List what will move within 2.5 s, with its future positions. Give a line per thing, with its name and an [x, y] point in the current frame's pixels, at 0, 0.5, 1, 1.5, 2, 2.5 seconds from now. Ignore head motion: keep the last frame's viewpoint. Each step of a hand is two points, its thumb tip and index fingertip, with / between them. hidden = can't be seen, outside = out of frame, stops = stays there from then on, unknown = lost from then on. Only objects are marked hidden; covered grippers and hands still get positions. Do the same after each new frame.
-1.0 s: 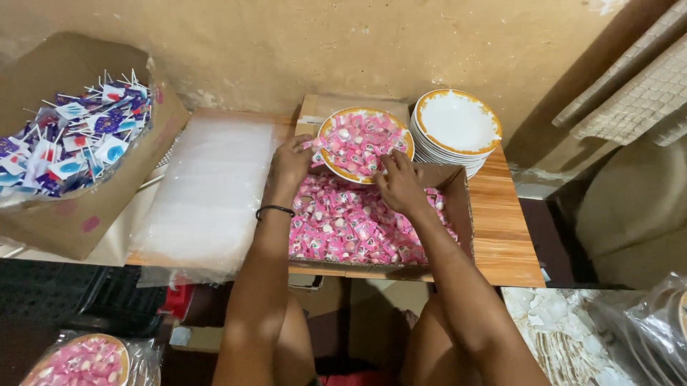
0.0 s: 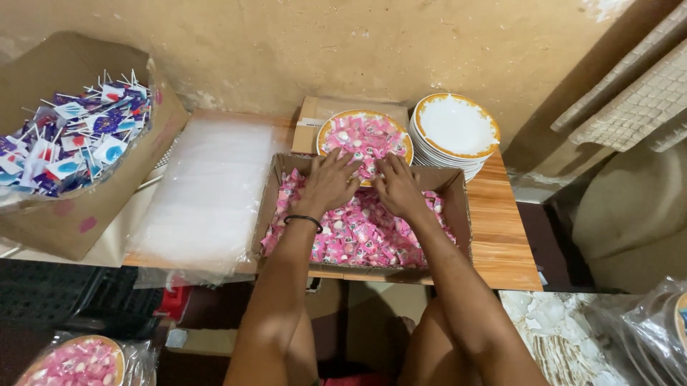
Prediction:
left hand: [355, 179]/[359, 166] [357, 177]/[353, 154] [356, 178]/[350, 154] [309, 175]/[308, 166] [343, 232]/[329, 201] [340, 211]/[341, 209]
right hand: [373, 177]/[377, 163] [375, 176]/[378, 163] [380, 177]/[379, 163] [408, 188]/[403, 188] [362, 231]/[372, 207] [365, 212]/[366, 211]

